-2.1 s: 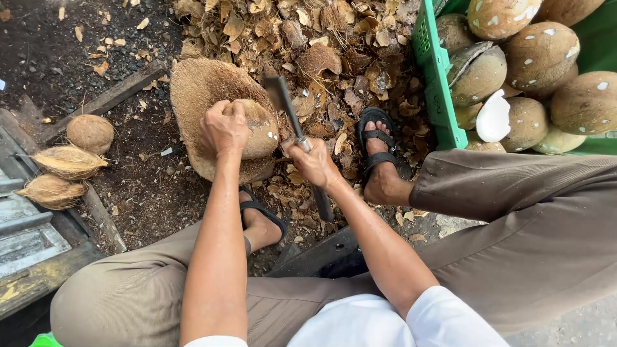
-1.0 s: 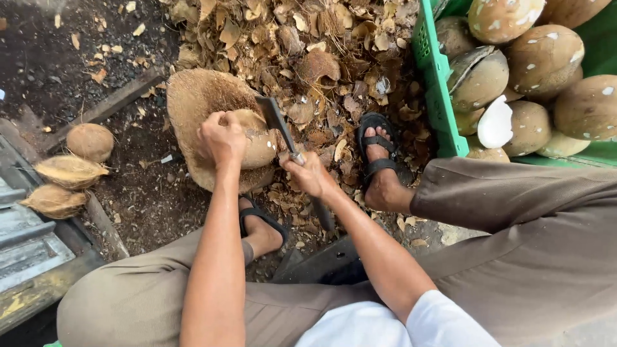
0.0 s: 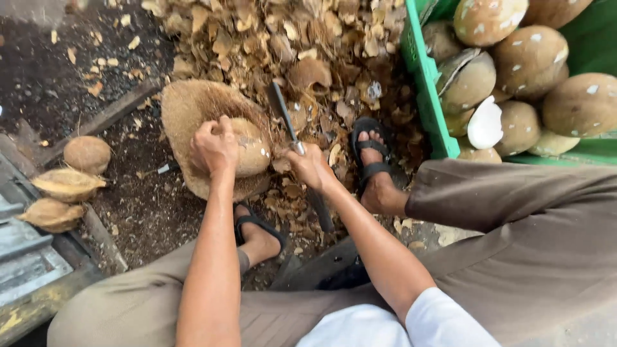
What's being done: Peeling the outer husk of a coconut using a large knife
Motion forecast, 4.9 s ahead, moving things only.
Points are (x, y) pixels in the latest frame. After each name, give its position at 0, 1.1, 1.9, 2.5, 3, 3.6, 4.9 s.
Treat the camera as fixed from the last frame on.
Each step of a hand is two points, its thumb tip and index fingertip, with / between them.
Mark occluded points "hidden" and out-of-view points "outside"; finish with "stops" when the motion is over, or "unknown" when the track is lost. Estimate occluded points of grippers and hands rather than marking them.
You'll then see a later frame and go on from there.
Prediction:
brown coconut with white nicks: (245, 147) (237, 180) (236, 175) (234, 155) (237, 155) (242, 152) (233, 160)
large dark-handled knife: (299, 148) (289, 180) (286, 179) (285, 161) (276, 163) (278, 168) (279, 157)
left hand: (224, 120)/(223, 126) (250, 177)/(205, 169) (238, 163)/(206, 157) (212, 130)/(205, 136) (210, 137)/(214, 147) (222, 133)/(221, 141) (217, 140)/(200, 145)
right hand: (284, 151)/(290, 163) (280, 180)/(284, 186) (276, 180)/(280, 187) (274, 166)/(278, 176) (262, 170)/(271, 185) (263, 176)/(281, 188) (261, 164)/(273, 181)

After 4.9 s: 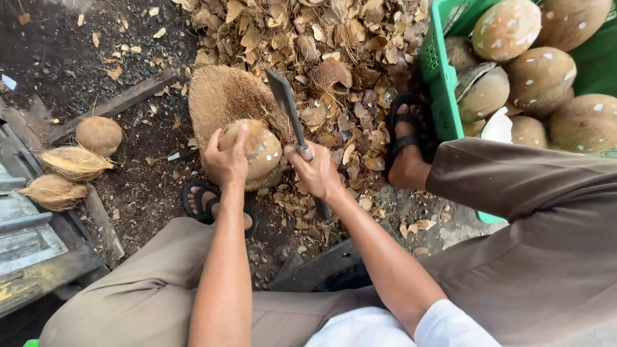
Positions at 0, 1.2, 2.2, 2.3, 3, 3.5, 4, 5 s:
brown coconut with white nicks: (253, 148) (247, 146) (250, 149) (248, 148) (249, 149) (251, 147) (259, 138) (261, 134)
large dark-handled knife: (303, 147) (299, 172) (310, 161) (310, 148) (309, 147) (315, 155) (316, 142) (326, 134)
left hand: (242, 126)/(222, 131) (253, 128)/(216, 121) (245, 131)/(218, 133) (240, 130)/(216, 135) (238, 129)/(217, 136) (250, 129)/(224, 127) (251, 109)/(245, 115) (254, 106)/(248, 111)
right hand: (286, 151)/(294, 169) (286, 173)/(294, 186) (295, 162)/(301, 176) (296, 148)/(302, 164) (292, 149)/(295, 167) (300, 152)/(302, 161) (302, 139)/(306, 155) (311, 130)/(309, 147)

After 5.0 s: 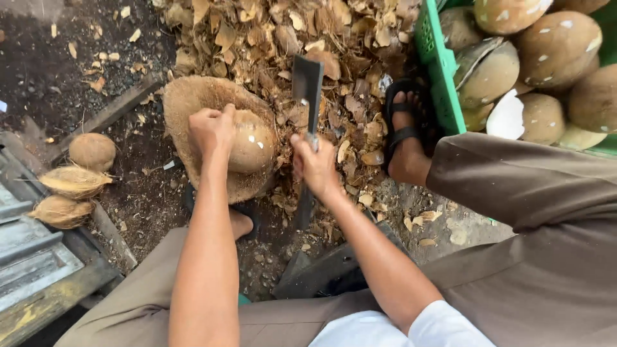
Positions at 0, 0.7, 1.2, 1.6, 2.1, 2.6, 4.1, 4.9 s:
brown coconut with white nicks: (247, 141) (249, 145) (222, 162) (238, 157) (253, 142) (251, 141) (251, 148) (249, 158)
large dark-handled knife: (311, 140) (298, 149) (295, 171) (293, 176) (296, 164) (297, 163) (303, 153) (306, 154)
left hand: (235, 112)/(230, 118) (233, 113)/(230, 120) (182, 152)/(191, 162) (213, 143)/(206, 137) (228, 122)/(228, 125) (228, 119)/(229, 124) (227, 129)/(222, 130) (248, 145)/(215, 139)
right hand: (294, 137)/(295, 154) (283, 150)/(288, 170) (279, 172)/(287, 181) (280, 177)/(283, 185) (283, 170)/(285, 183) (281, 169)/(293, 183) (286, 154)/(293, 169) (290, 152)/(295, 167)

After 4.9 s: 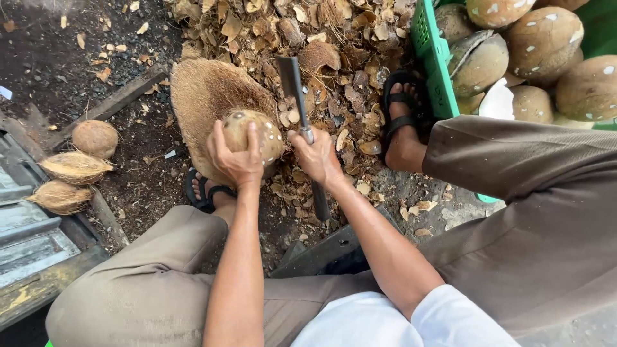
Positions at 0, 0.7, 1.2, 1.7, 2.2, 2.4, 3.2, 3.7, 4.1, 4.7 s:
large dark-handled knife: (307, 135) (302, 160) (303, 163) (294, 140) (288, 146) (293, 132) (294, 129) (299, 127) (299, 131) (301, 156)
left hand: (250, 123)/(218, 117) (251, 134)/(220, 126) (250, 141)/(218, 135) (224, 105)/(218, 115) (227, 104)/(223, 112) (227, 104)/(223, 111) (227, 103)/(225, 111) (228, 108)/(221, 113) (229, 109)/(220, 113) (266, 127)/(216, 108)
right hand: (291, 133)/(296, 148) (290, 160)/(294, 168) (290, 164)/(296, 172) (279, 143)/(285, 157) (276, 149)/(286, 163) (276, 132)/(287, 152) (276, 128)/(287, 147) (280, 127)/(291, 146) (283, 133)/(289, 149) (282, 157)/(288, 167)

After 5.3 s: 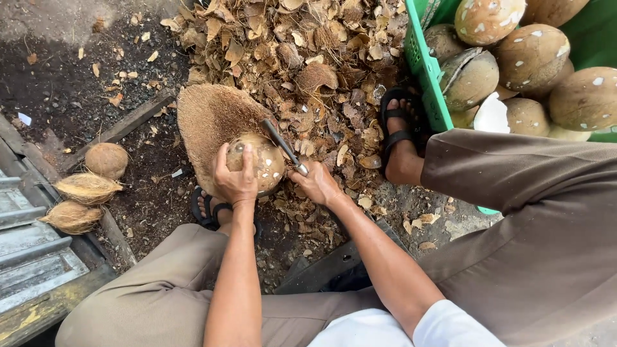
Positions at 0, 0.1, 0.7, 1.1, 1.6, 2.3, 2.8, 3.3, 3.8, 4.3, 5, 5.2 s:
brown coconut with white nicks: (255, 162) (255, 163) (252, 166) (252, 167) (250, 166) (241, 164) (251, 163) (251, 165) (243, 164) (240, 167) (244, 166) (245, 165)
large dark-handled knife: (302, 171) (302, 164) (303, 162) (303, 167) (304, 169) (298, 156) (302, 162) (307, 156) (297, 180) (322, 150) (338, 166) (356, 126)
left hand: (246, 147)/(228, 144) (245, 147)/(229, 145) (246, 154)/(226, 146) (248, 158)/(226, 148) (248, 156)/(225, 145) (229, 147)/(210, 149) (257, 150)/(224, 145) (255, 152)/(225, 145) (234, 148)/(207, 157) (239, 144)/(220, 141) (233, 146)/(218, 145) (227, 139)/(218, 142)
right hand: (289, 175)/(298, 186) (285, 166)/(296, 181) (291, 167)/(298, 175) (295, 172)/(302, 182) (294, 175)/(304, 184) (286, 159)/(294, 171) (288, 165)/(294, 179) (296, 160)/(301, 167) (284, 180)/(287, 187) (313, 154)/(313, 162) (338, 175)/(341, 171) (345, 125)/(344, 134)

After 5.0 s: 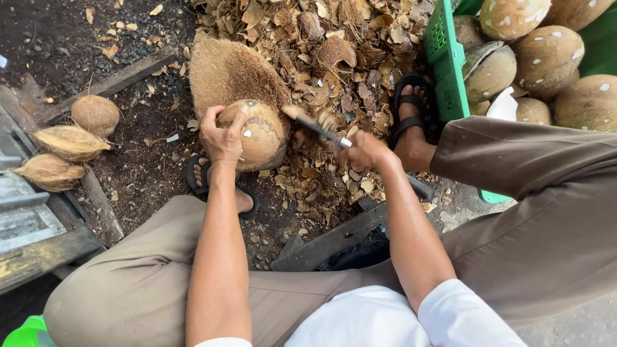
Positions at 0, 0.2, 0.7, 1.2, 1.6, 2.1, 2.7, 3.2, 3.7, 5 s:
brown coconut with white nicks: (253, 132) (254, 130) (258, 119) (259, 117) (260, 116) (261, 114) (266, 115) (263, 119) (261, 117) (260, 125)
large dark-handled knife: (347, 144) (373, 102) (309, 136) (301, 123) (298, 124) (302, 126) (301, 125) (311, 119) (303, 125) (300, 141)
left hand: (245, 108)/(227, 107) (240, 100)/(227, 104) (235, 92)/(237, 102) (239, 88)/(242, 103) (237, 88)/(241, 103) (239, 87)/(242, 100) (249, 89)/(246, 102) (242, 92)/(241, 105) (235, 94)/(237, 105) (240, 100)/(233, 107)
right hand: (347, 152)/(349, 149) (362, 101)/(359, 110) (295, 138)/(301, 150) (284, 123)/(293, 140) (281, 122)/(293, 141) (285, 121)/(293, 140) (286, 123)/(297, 142) (293, 118)/(302, 138) (286, 123)/(299, 144) (290, 148)/(299, 158)

